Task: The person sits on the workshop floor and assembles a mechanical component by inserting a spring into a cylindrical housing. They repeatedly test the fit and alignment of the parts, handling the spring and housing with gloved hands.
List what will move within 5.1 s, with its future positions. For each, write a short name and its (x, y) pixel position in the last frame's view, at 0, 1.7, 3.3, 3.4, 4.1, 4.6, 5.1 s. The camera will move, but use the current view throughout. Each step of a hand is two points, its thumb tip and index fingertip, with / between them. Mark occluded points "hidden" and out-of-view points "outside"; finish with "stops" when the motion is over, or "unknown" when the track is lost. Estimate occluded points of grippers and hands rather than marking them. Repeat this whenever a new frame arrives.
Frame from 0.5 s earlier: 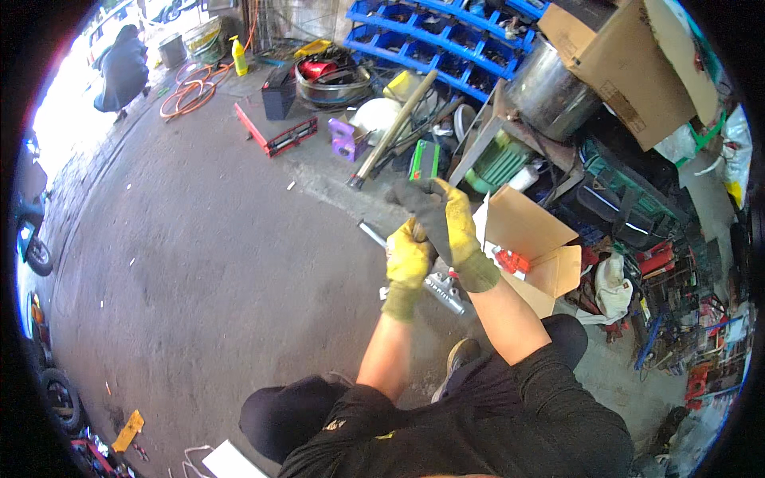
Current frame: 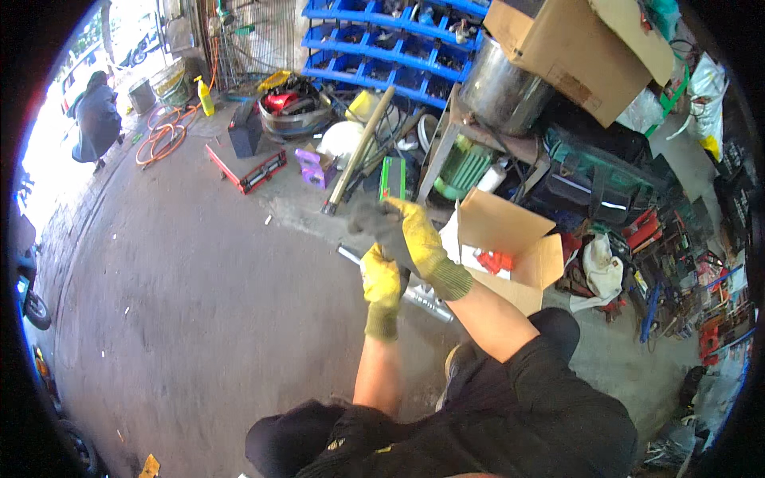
cylindrical metal fork tube: (392, 245) (405, 261) (431, 272) (436, 278) (425, 271) (421, 278) (427, 275)
left hand: (404, 247)/(404, 239) (418, 259)/(415, 249) (438, 278)/(435, 251) (439, 282)/(436, 255) (434, 279)/(432, 266) (425, 276)/(419, 255) (425, 275)/(423, 258)
right hand: (357, 215)/(358, 211) (391, 234)/(383, 226) (424, 275)/(408, 265) (431, 288)/(413, 277) (419, 266)/(404, 254) (431, 284)/(407, 271) (437, 294)/(417, 288)

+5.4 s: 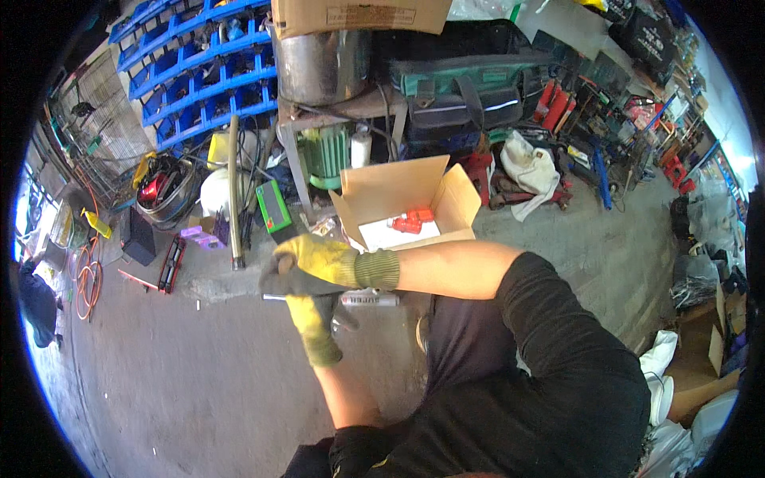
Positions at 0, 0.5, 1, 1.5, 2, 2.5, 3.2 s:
cylindrical metal fork tube: (313, 290) (320, 278) (318, 279) (326, 295) (324, 304) (333, 307) (326, 304)
left hand: (328, 275)/(314, 262) (335, 271)/(326, 263) (333, 274)/(327, 271) (341, 283)/(335, 273) (341, 291)/(328, 272) (334, 290)/(330, 269) (339, 289)/(319, 267)
right hand: (279, 290)/(275, 273) (274, 282)/(274, 276) (274, 287)/(272, 280) (286, 294)/(279, 288) (298, 312)/(288, 306) (312, 317)/(299, 315) (296, 311)/(286, 304)

